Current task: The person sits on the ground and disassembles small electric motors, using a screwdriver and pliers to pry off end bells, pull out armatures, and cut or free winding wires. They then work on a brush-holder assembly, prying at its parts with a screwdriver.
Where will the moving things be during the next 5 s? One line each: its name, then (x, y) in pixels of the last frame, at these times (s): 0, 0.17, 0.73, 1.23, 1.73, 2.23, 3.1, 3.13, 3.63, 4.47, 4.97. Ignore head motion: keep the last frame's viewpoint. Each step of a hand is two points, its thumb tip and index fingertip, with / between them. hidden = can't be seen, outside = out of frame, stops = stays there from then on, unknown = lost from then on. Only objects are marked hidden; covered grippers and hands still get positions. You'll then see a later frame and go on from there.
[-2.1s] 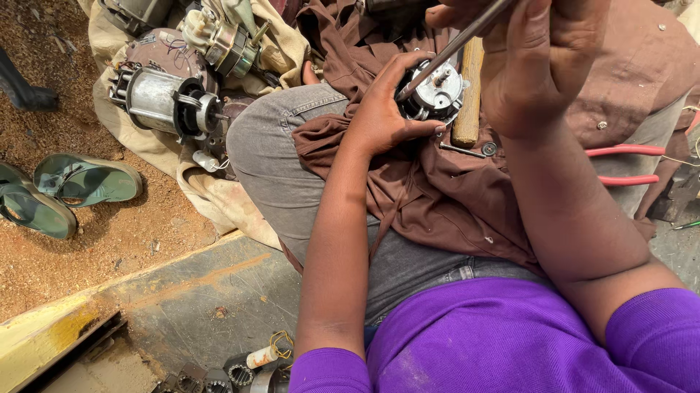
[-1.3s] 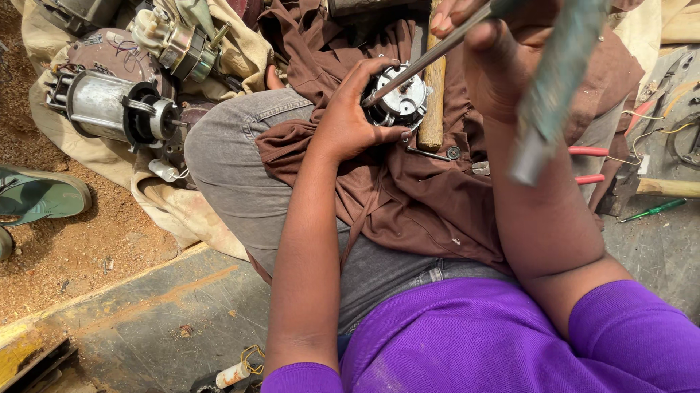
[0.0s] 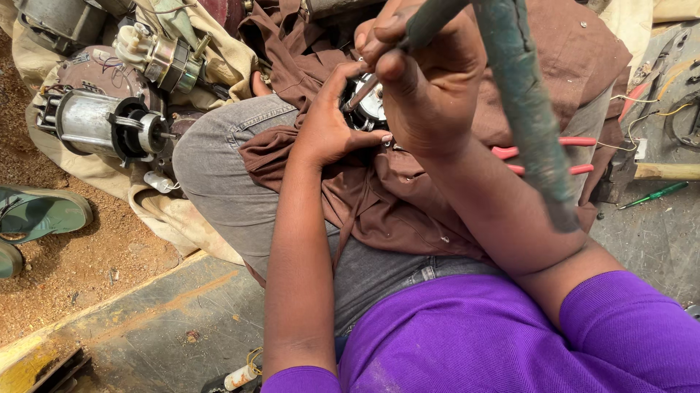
T-handle socket wrench: (410, 38) (409, 25) (402, 45) (403, 53) (395, 47) (429, 50) (419, 42) (418, 41) (410, 40) (397, 39) (419, 39)
round silver motor end bell: (372, 100) (383, 114) (386, 95) (389, 94) (389, 93) (391, 96) (393, 96) (392, 95) (394, 95) (390, 92) (392, 98)
left hand: (390, 138)/(367, 63) (389, 137)/(357, 61) (395, 139)/(375, 68) (396, 137)/(377, 65) (398, 135)/(377, 64) (398, 136)/(381, 66) (400, 136)/(383, 65) (400, 135)/(383, 65) (399, 134)/(383, 64) (398, 132)/(380, 63) (401, 133)/(382, 58)
right hand: (398, 64)/(384, 34) (430, 39)/(354, 53) (423, 41)/(402, 21) (431, 4)/(436, 6) (432, 7)/(427, 28) (473, 10)/(420, 4) outside outside unknown

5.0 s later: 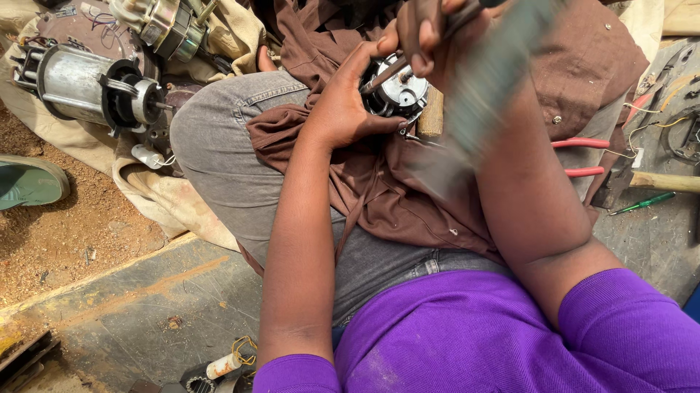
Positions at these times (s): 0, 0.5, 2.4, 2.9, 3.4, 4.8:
T-handle socket wrench: (451, 24) (433, 19) (426, 52) hidden hidden hidden
left hand: (408, 124)/(395, 45) (404, 125)/(392, 50) (406, 127)/(403, 52) (408, 119)/(401, 43) (407, 132)/(367, 11) (419, 118)/(400, 25)
right hand: outside/(447, 6) outside outside/(523, 8) unknown

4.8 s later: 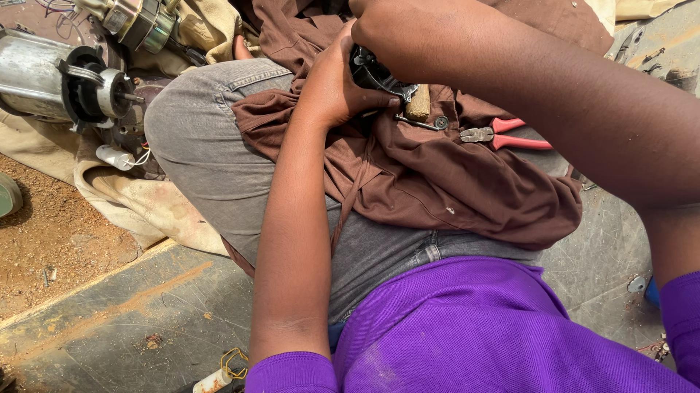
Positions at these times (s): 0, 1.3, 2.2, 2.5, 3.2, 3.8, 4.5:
round silver motor end bell: (383, 76) (389, 77) (394, 63) (407, 49) (384, 58) (471, 24) (451, 13)
motor armature with black fan: hidden hidden hidden (395, 65) (370, 69) (367, 71) (372, 77)
long dark bolt: hidden hidden hidden (472, 33) (425, 126) stops
left hand: (400, 108)/(376, 15) (396, 99)/(378, 29) (400, 102)/(381, 21) (399, 97)/(382, 18) (379, 107)/(357, 30) (377, 122)/(353, 43) (384, 127)/(359, 47)
right hand: (391, 47)/(384, 34) (395, 46)/(382, 34) (425, 26)/(419, 11) (513, 38)/(516, 13) (386, 112)/(383, 12) (512, 9)/outside outside

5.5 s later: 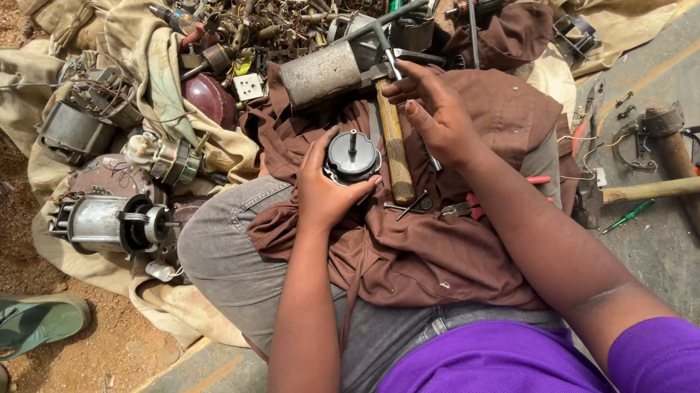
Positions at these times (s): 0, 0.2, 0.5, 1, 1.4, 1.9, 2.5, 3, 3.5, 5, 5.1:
motor armature with black fan: (352, 155) (321, 146) (302, 147) (300, 146) (292, 154) (294, 155) (312, 151) (312, 153) (346, 158) (326, 179) (342, 173)
laminated motor stator with windings: hidden (343, 154) (318, 150) (319, 149) (310, 153) (269, 151) (285, 147) (285, 149) (329, 150) (335, 115) (335, 115)
metal brush-holder bracket: hidden (361, 166) (350, 164) (352, 152) (357, 167) (394, 199) (425, 104) (346, 188) hidden hidden hidden
left hand: (376, 177)/(337, 127) (348, 169)/(305, 122) (284, 155)/(311, 138) (282, 157)/(316, 131) (287, 151)/(292, 127) (231, 167)/(265, 130) (245, 159)/(280, 126) (242, 157)/(283, 124) (310, 163)/(299, 115) (263, 176)/(276, 148) (297, 173)/(293, 137)
right hand: (402, 109)/(399, 64) (387, 143)/(369, 93) (340, 204)/(341, 126) (360, 187)/(357, 138) (374, 194)/(376, 157) (435, 200)/(381, 181) (427, 114)/(432, 96) (394, 180)/(373, 169) (370, 174)/(361, 174) (386, 178)/(340, 165) (378, 157)/(347, 165)

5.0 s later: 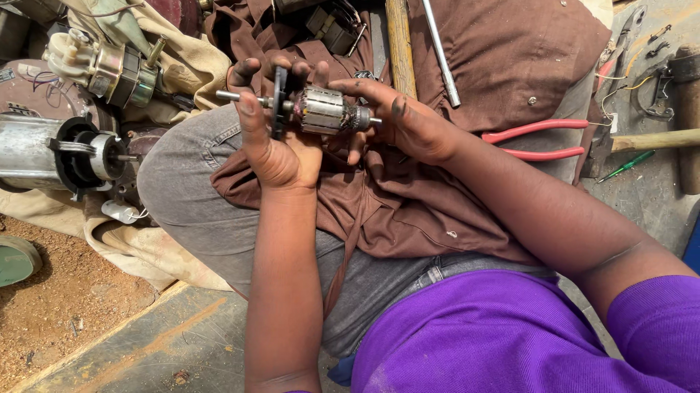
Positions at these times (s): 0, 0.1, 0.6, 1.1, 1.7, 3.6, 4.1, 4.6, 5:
motor armature with black fan: (319, 110) (339, 103) (377, 56) (349, 95) (340, 117) (359, 111) (327, 120) (353, 113) (354, 113)
dark steel chisel: hidden hidden hidden hidden hidden hidden hidden (554, 1) (393, 120)
left hand: (242, 102)/(256, 66) (287, 100)/(278, 52) (239, 86)/(274, 29) (325, 74)/(307, 39) (305, 75)/(315, 64) (367, 130)/(362, 77) (368, 129)/(345, 102) (381, 119)/(365, 98) (374, 119)/(350, 96)
right hand: (395, 112)/(335, 93) (384, 85)/(341, 94) (412, 57)/(380, 70) (364, 131)/(375, 71) (353, 165)/(371, 117) (409, 124)/(409, 49) unknown

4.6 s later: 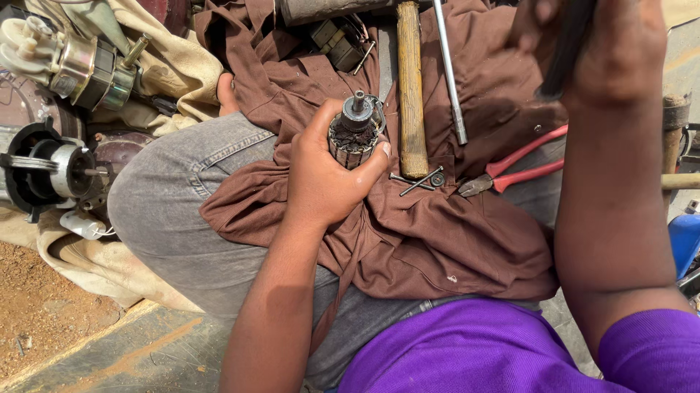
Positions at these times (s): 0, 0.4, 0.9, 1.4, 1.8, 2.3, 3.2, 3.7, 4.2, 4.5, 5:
motor armature with black fan: (354, 135) (354, 134) (351, 121) (354, 113) (357, 115) (361, 118) (369, 139) (380, 156) (307, 111) (401, 124) hidden
dark steel chisel: (569, 46) (407, 160) (385, 133) (409, 139) (403, 140) (449, 136) (405, 165) (451, 172) (417, 42) stops
left hand: (383, 145)/(368, 121) (375, 142)/(352, 117) (372, 135)/(342, 110) (376, 124)/(339, 96) (379, 128)/(345, 109) (379, 132)/(354, 105) (395, 161)/(377, 129) (401, 192)/(405, 138) (313, 120)/(329, 93) (333, 141)/(375, 87) (289, 102)/(317, 65)
right hand: outside (431, 174)/(403, 143) (419, 140)/(388, 124) (415, 142)/(383, 119) (413, 154)/(383, 121) (456, 141)/(446, 108) (424, 173)/(410, 147) (466, 173)/(463, 147) (447, 158)/(489, 84) (403, 140)/(396, 100) unknown

